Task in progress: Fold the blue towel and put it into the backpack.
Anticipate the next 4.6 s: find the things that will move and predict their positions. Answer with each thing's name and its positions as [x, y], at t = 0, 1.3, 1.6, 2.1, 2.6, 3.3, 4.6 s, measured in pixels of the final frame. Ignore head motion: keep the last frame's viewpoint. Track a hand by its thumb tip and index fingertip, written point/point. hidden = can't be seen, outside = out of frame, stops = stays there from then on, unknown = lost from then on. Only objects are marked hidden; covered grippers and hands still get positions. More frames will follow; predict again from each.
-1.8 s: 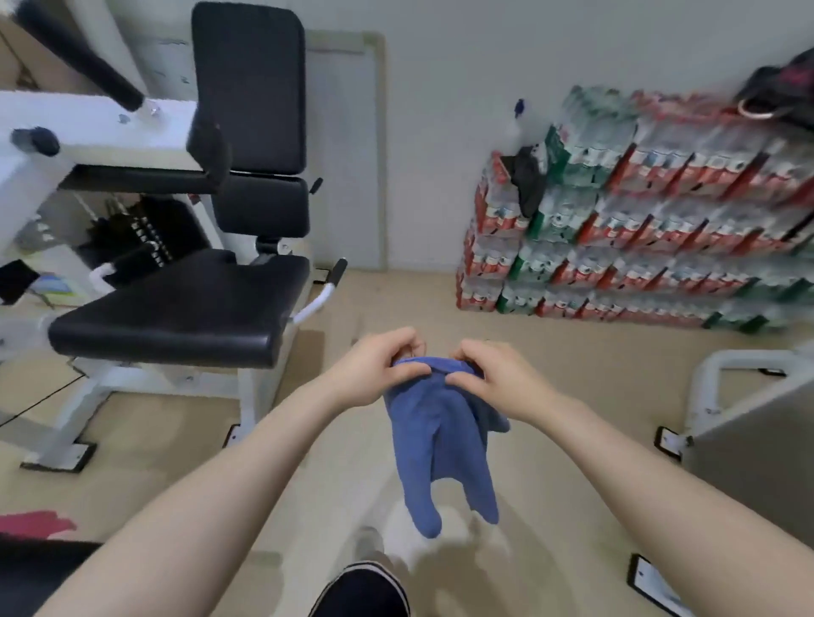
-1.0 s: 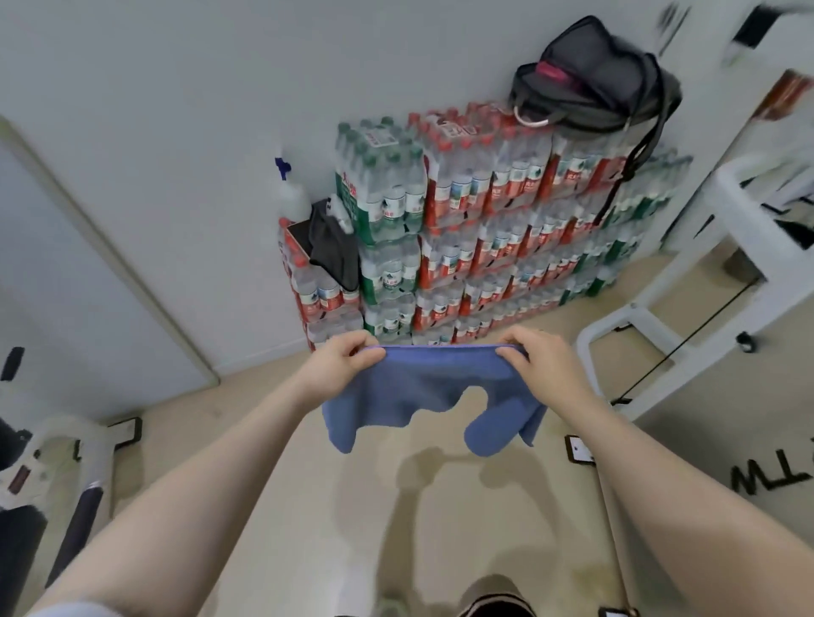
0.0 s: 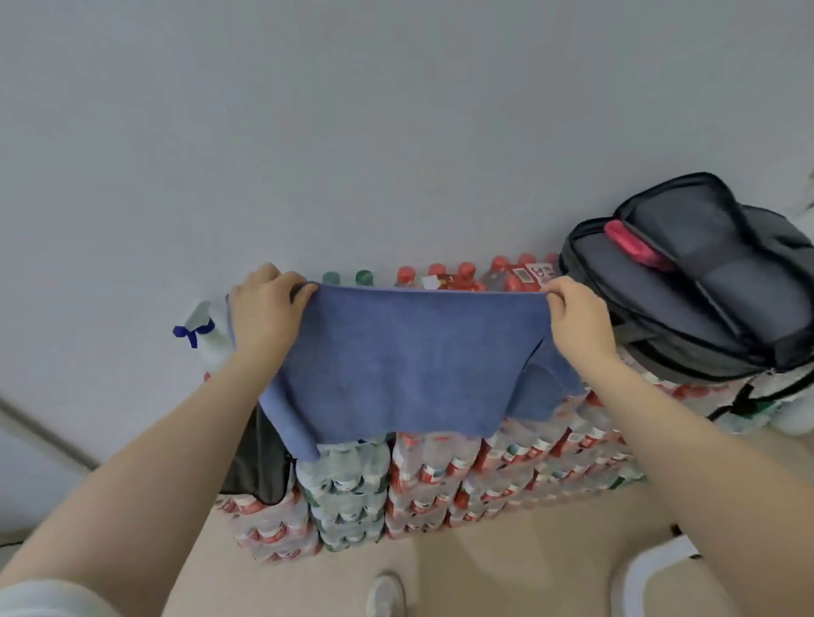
blue towel: [413, 360] [416, 329] [438, 331] [456, 316] [465, 336] [386, 352] [309, 312]
left hand: [304, 278]/[298, 284] [535, 316]/[518, 335] [578, 321]/[544, 334] [588, 312]/[582, 299] [388, 311]/[392, 305] [278, 367]/[285, 393] [140, 284]/[146, 289]
right hand: [557, 291]/[542, 292] [513, 308]/[498, 308] [521, 263]/[516, 267] [563, 237]/[553, 245] [407, 276]/[397, 292] [281, 316]/[276, 318] [209, 219]/[207, 222]

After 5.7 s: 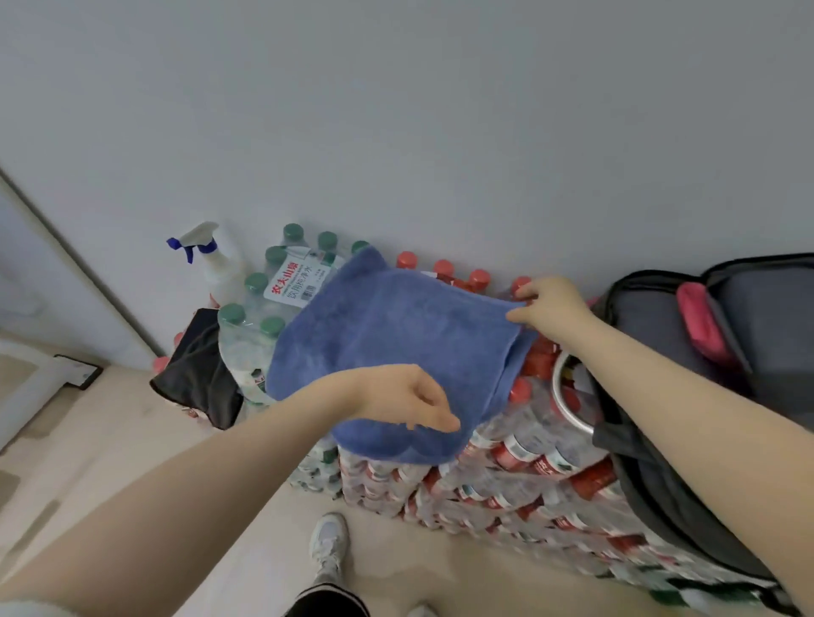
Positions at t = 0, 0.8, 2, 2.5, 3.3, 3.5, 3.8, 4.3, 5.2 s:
blue towel: [401, 341] [413, 371] [405, 339] [395, 355] [347, 339] [361, 318] [373, 325] [359, 325] [353, 323]
left hand: [453, 420]/[439, 431] [484, 319]/[489, 305] [423, 263]/[409, 257] [313, 278]/[306, 275] [244, 230]/[251, 232] [275, 198]/[282, 202] [305, 212]/[308, 209] [333, 268]/[333, 239] [245, 370]/[228, 325]
right hand: [509, 317]/[517, 306] [525, 329]/[522, 332] [535, 269]/[522, 265] [554, 299]/[541, 298] [467, 265]/[464, 264] [473, 240]/[465, 240] [478, 253]/[473, 250] [384, 284]/[402, 257] [440, 392]/[454, 372]

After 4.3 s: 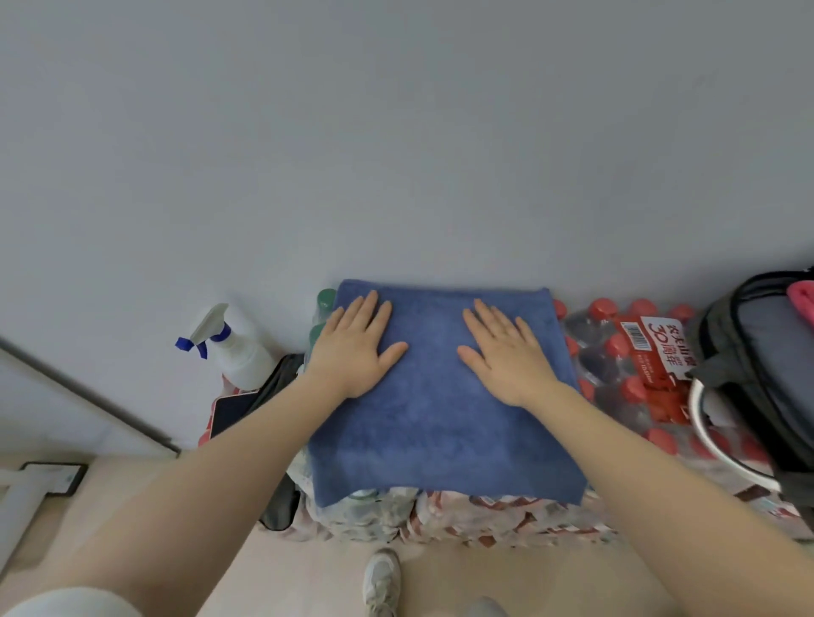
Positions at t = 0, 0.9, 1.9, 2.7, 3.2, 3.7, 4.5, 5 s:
blue towel: [439, 394] [465, 419] [458, 429] [512, 483] [480, 400] [466, 369] [472, 370] [493, 360]
left hand: [406, 341]/[384, 299] [345, 502]/[308, 449] [309, 492]/[332, 485] [339, 535]/[346, 499] [348, 347]/[350, 374] [353, 306]/[354, 312] [445, 395]/[395, 308] [538, 402]/[533, 331]
right hand: [463, 345]/[470, 306] [595, 479]/[595, 445] [574, 520]/[567, 513] [694, 507]/[693, 521] [603, 356]/[596, 359] [571, 323]/[572, 336] [546, 351]/[572, 324] [601, 344]/[608, 350]

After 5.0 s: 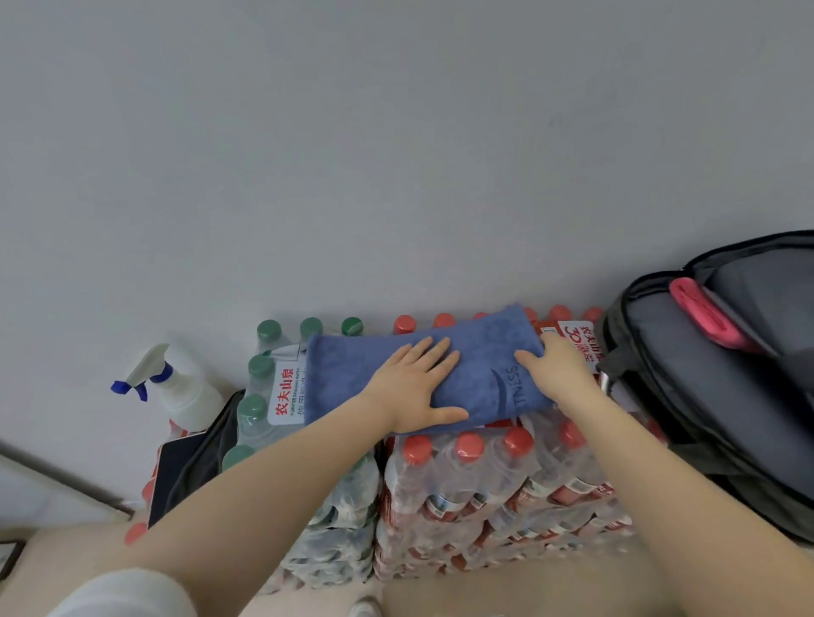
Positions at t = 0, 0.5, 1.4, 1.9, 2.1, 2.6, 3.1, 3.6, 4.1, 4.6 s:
blue towel: [426, 373] [426, 379] [401, 376] [454, 368] [453, 363] [444, 363] [481, 355] [589, 368] [701, 359] [791, 380]
gray backpack: [725, 369] [725, 369] [725, 369] [725, 369] [725, 369] [725, 369] [725, 369] [725, 369] outside outside
left hand: [465, 408]/[459, 343] [423, 353]/[412, 315] [359, 357]/[362, 359] [467, 342]/[466, 366] [469, 383]/[476, 353] [424, 414]/[465, 333] [468, 362]/[487, 327] [629, 334]/[644, 301] [705, 328]/[763, 296] outside
right hand: [519, 348]/[529, 353] [450, 363]/[456, 355] [434, 354]/[439, 322] [486, 329]/[472, 328] [462, 367]/[471, 334] [480, 415]/[472, 387] [502, 359]/[492, 343] [637, 330]/[661, 289] [768, 410]/outside outside

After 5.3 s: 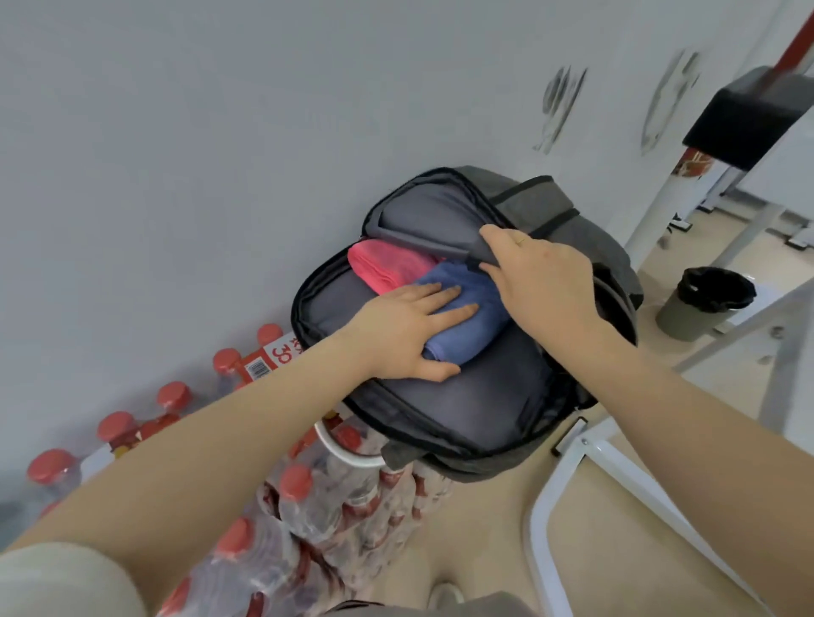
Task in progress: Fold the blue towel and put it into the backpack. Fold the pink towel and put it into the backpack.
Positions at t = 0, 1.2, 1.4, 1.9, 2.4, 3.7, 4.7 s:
blue towel: [464, 312] [425, 323] stops
gray backpack: [477, 324] [464, 293] stops
left hand: [450, 373]/[454, 322] [136, 469]/[150, 402] outside unknown
right hand: [493, 273]/[498, 242] [229, 464]/[249, 432] [104, 603]/[104, 558] unknown

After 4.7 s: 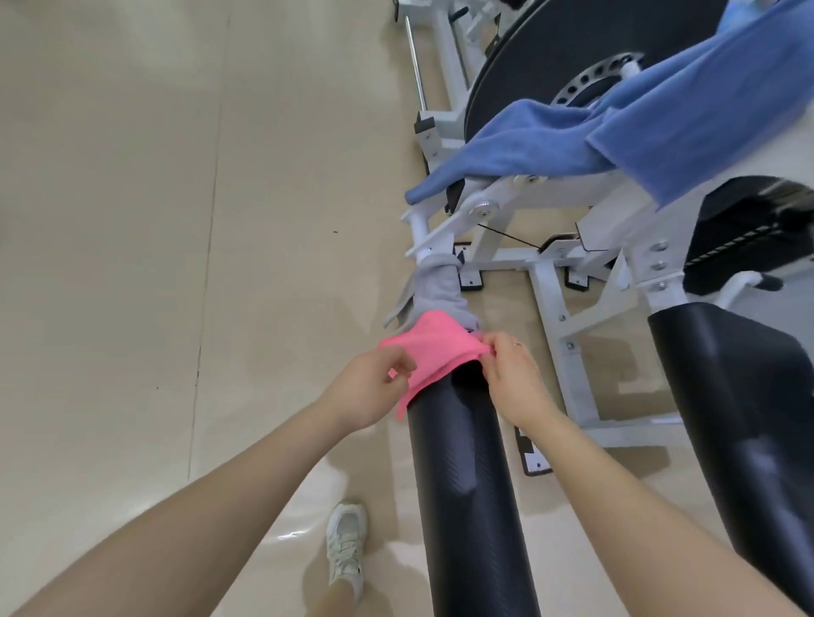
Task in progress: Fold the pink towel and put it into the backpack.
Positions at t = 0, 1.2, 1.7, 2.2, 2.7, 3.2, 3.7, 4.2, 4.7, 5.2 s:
pink towel: [435, 350] outside outside outside outside outside outside outside outside outside
left hand: [396, 374]/[412, 366] outside unknown
right hand: [485, 348]/[478, 350] outside unknown

